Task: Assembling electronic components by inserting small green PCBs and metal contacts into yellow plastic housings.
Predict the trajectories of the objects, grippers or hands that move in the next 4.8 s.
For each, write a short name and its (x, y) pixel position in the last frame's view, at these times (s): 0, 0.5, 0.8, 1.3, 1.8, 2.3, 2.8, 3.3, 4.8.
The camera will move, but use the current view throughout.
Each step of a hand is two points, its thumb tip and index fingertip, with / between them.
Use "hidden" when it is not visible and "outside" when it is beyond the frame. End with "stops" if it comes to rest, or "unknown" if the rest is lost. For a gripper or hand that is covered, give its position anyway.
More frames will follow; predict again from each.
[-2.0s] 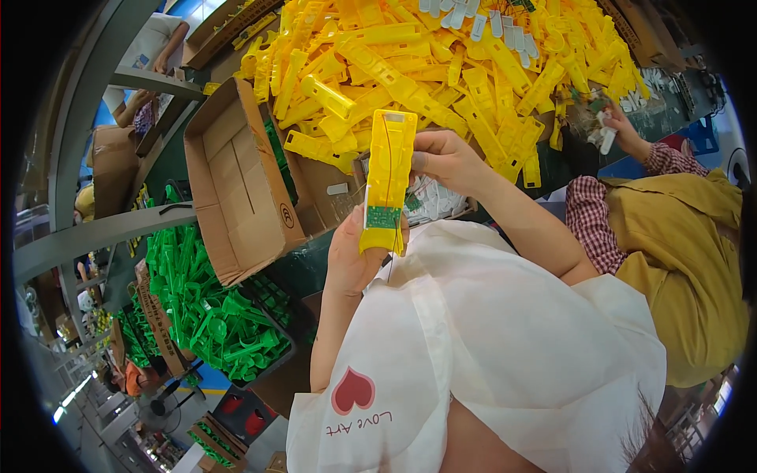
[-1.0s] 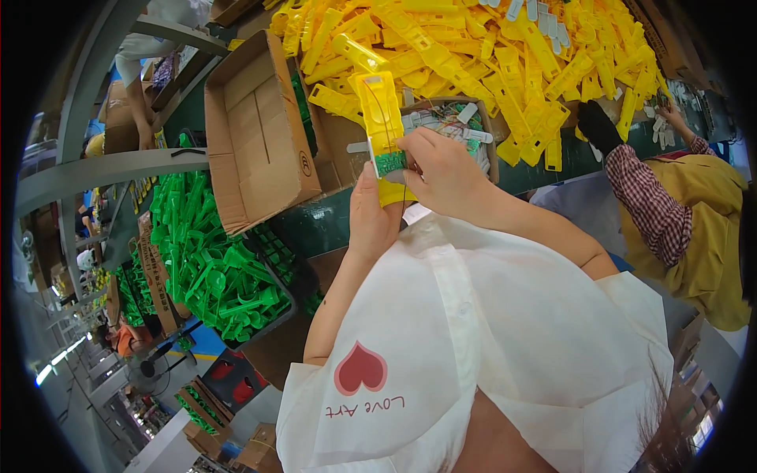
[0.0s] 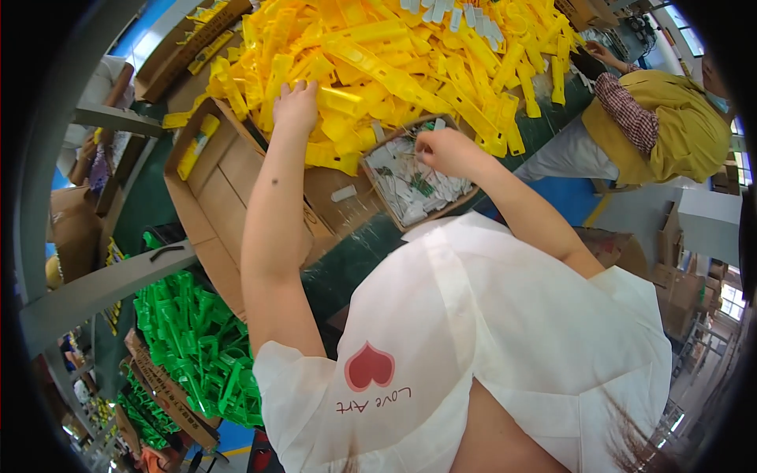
yellow plastic housing: (331, 99) (365, 99) (272, 120) (314, 230) (375, 202) (392, 191) (416, 201) (424, 213) (341, 201)
small white plastic slider: hidden hidden hidden hidden (431, 187) (437, 182) (424, 212) (428, 224) (333, 222)
left hand: (307, 94)/(310, 77) (344, 126)/(339, 115) (297, 137)/(284, 124) (319, 243)/(314, 233) (365, 208)/(377, 193) (413, 212)/(408, 177) (436, 234)/(414, 184) (425, 229)/(426, 200) (361, 204)/(350, 193)
right hand: (425, 158)/(425, 153) (456, 184)/(456, 180) (450, 179)/(457, 172) (448, 195)/(452, 187) (441, 193)/(444, 200) (445, 187)/(441, 187) (429, 215)/(435, 221) (429, 226)/(439, 233) (436, 173)/(431, 166)

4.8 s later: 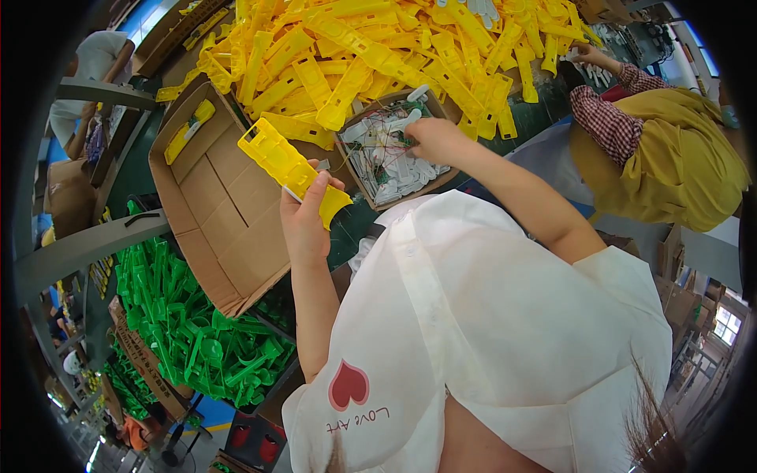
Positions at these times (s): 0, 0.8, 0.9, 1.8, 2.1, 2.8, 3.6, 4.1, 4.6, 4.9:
yellow plastic housing: (295, 170) (327, 128) (278, 133) (254, 144) (260, 160) (317, 145) (330, 141) (327, 151) (329, 155) (320, 156)
small white plastic slider: (292, 194) (333, 175) (297, 172) (266, 183) (274, 191) (318, 186) (323, 174) (321, 182) (324, 183) (320, 188)
green circuit board with wires and white tab: (403, 138) (365, 123) (339, 129) (334, 143) (336, 141) (340, 185) (341, 177) (341, 183) (342, 186) (338, 192)
left hand: (321, 176)/(312, 164) (356, 145)/(337, 137) (326, 134)/(309, 128) (316, 148)/(295, 140) (314, 146)/(297, 143) (297, 162)/(323, 130) (305, 171)/(338, 143) (318, 185)/(332, 154) (319, 189)/(335, 160) (325, 189)/(329, 162)
right hand: (417, 150)/(413, 142) (373, 106)/(375, 126) (370, 91)/(373, 114) (342, 136)/(351, 139) (347, 136)/(360, 139) (358, 188)/(365, 176) (350, 176)/(367, 170) (361, 194)/(354, 168) (356, 197)/(354, 180) (358, 199)/(350, 181)

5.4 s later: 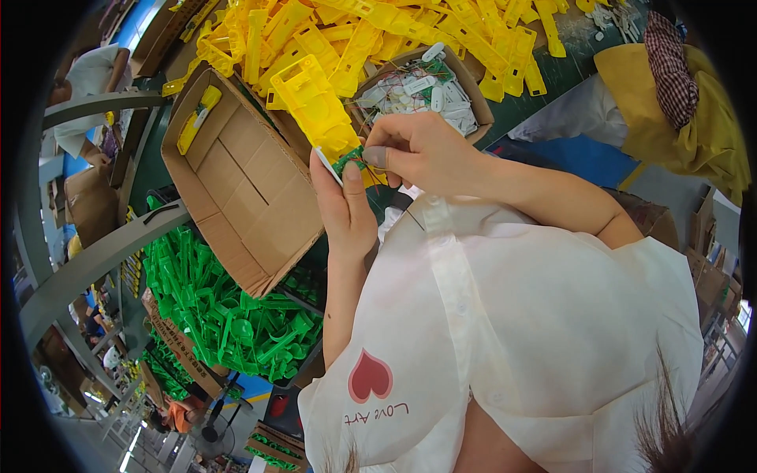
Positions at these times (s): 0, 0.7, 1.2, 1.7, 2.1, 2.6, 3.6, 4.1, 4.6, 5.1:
yellow plastic housing: (325, 123) (319, 127) (282, 118) (337, 138) (348, 136) (351, 142) (350, 151) (358, 132) (330, 134) (308, 130)
small white plastic slider: (329, 167) (322, 172) (298, 158) (331, 165) (339, 164) (335, 177) (332, 186) (347, 172) (329, 165) (310, 155)
green circuit board with wires and white tab: (349, 163) (349, 168) (313, 150) (351, 170) (359, 169) (358, 185) (355, 192) (369, 172) (352, 162) (333, 155)
left hand: (350, 165)/(330, 134) (338, 163)/(332, 144) (326, 156)/(292, 127) (360, 177)/(352, 138) (367, 176)/(362, 139) (366, 189)/(368, 155) (365, 198)/(367, 165) (378, 179)/(375, 147) (315, 172)/(344, 134) (289, 170)/(318, 136)
right hand: (373, 157)/(376, 159) (365, 166)/(357, 151) (430, 121)/(418, 115) (360, 56)/(343, 50) (368, 67)/(348, 59) (367, 113)/(357, 115) (373, 131)/(360, 133) (361, 113)/(347, 113) (373, 177)/(362, 144) (359, 160)/(344, 131)

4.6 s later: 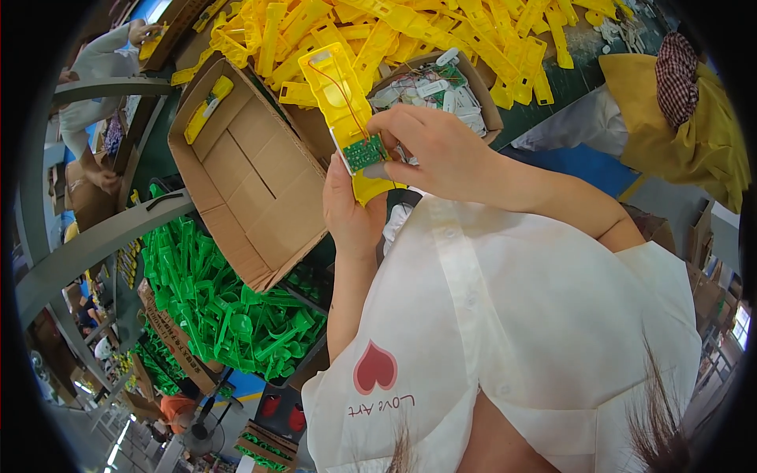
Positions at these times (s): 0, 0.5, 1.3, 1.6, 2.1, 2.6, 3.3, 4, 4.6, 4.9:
yellow plastic housing: (348, 122) (325, 117) (216, 112) stops
yellow plastic housing: (375, 53) (375, 53) (375, 53) (342, 46) (278, 96) (330, 123) (340, 118) (340, 107) (380, 108) (383, 96)
small white plastic slider: (342, 155) (323, 145) hidden hidden hidden hidden hidden hidden hidden hidden
green circuit board with wires and white tab: (364, 154) (346, 147) (221, 103) stops
small white plastic slider: hidden hidden hidden hidden hidden hidden (420, 114) (406, 118) (385, 135) (375, 137)
left hand: (327, 161)/(357, 126) (302, 157)/(331, 127) (263, 86)/(262, 87) (297, 83)/(304, 82) (303, 137)/(310, 106) (364, 134)/(365, 120) (384, 130)/(375, 124) (388, 116)/(386, 107) (353, 126)/(392, 125) (387, 127)/(383, 122)
right hand: (384, 168)/(376, 135) (371, 152)/(359, 122) (407, 68)/(396, 60) (355, 59)/(333, 62) (442, 110)/(441, 104) (435, 131)/(430, 123) (428, 118)/(417, 111) (424, 110)/(420, 106) (389, 141)/(401, 142) (391, 113)/(397, 126)

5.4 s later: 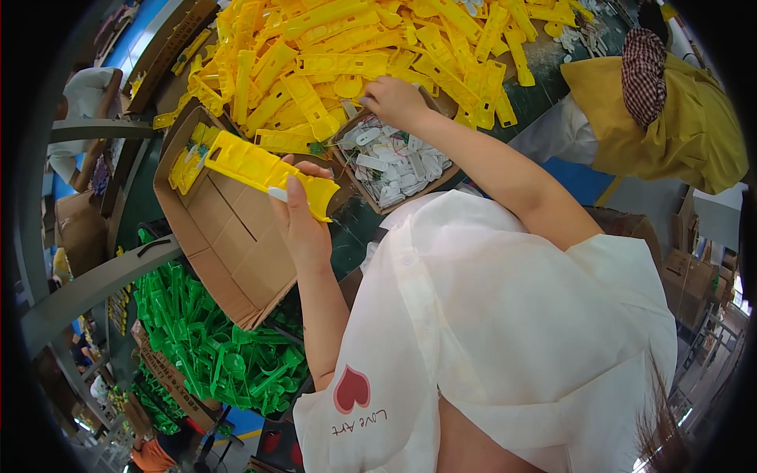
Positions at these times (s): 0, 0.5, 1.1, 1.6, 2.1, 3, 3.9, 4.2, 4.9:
yellow plastic housing: (272, 175) (283, 170) (298, 157) (305, 167) (276, 179) (278, 176) (308, 157) (320, 152) (326, 163)
small white plastic slider: (279, 194) (292, 194) (319, 192) (304, 194) (295, 214) hidden (314, 201) (315, 182) (325, 193)
green circuit board with wires and white tab: hidden (313, 150) (359, 153) (350, 145) (361, 148) (340, 171) (333, 203) (334, 185) (345, 194)
left hand: (293, 178)/(289, 160) (322, 168)/(309, 164) (364, 163)/(342, 149) (337, 167)/(331, 149) (339, 174)/(326, 163) (265, 182)/(295, 158) (287, 184)/(316, 152) (303, 184)/(323, 154) (326, 202)/(334, 169)
right hand: (366, 102)/(373, 99) (352, 82)/(349, 99) (355, 62)/(345, 79) (375, 98)/(380, 111) (364, 151)/(366, 149) (347, 174)/(370, 174) (344, 207)/(364, 202) (339, 187)/(361, 187) (364, 203)/(358, 182)

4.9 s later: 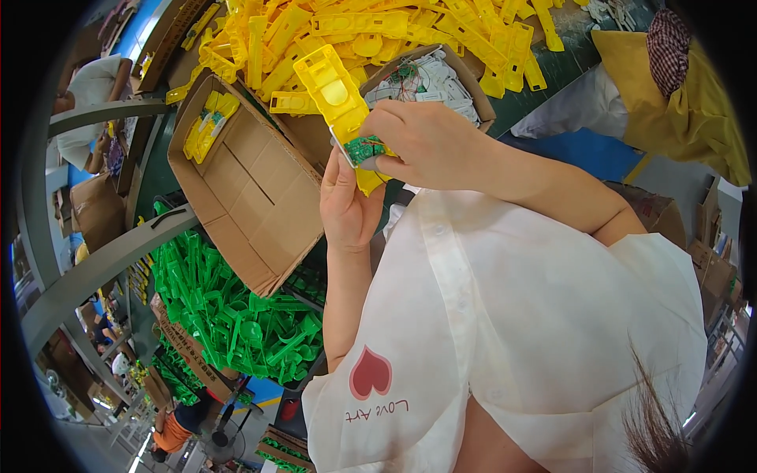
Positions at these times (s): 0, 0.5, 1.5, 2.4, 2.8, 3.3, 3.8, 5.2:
yellow plastic housing: (342, 118) (341, 110) (325, 119) (331, 114) (333, 119) (311, 103) (290, 103) (363, 127)
small white plastic slider: (342, 149) (339, 143) (327, 170) (330, 157) (331, 152) (303, 131) (292, 134) (346, 158)
green circuit board with wires and white tab: (363, 149) (358, 148) (346, 166) (354, 153) (354, 150) (327, 128) (305, 135) (365, 162)
left hand: (342, 158)/(352, 125) (345, 155)/(342, 128) (348, 160)/(331, 144) (337, 158)/(348, 121) (319, 159)/(341, 125) (285, 144)/(318, 107) (289, 141)/(279, 118) (329, 160)/(366, 138)
right hand: (383, 159)/(377, 136) (380, 161)/(374, 143) (368, 158)/(376, 158) (379, 154)/(365, 112) (377, 168)/(365, 135) (389, 143)/(358, 101) (399, 53)/(387, 45) (372, 104)/(358, 99)

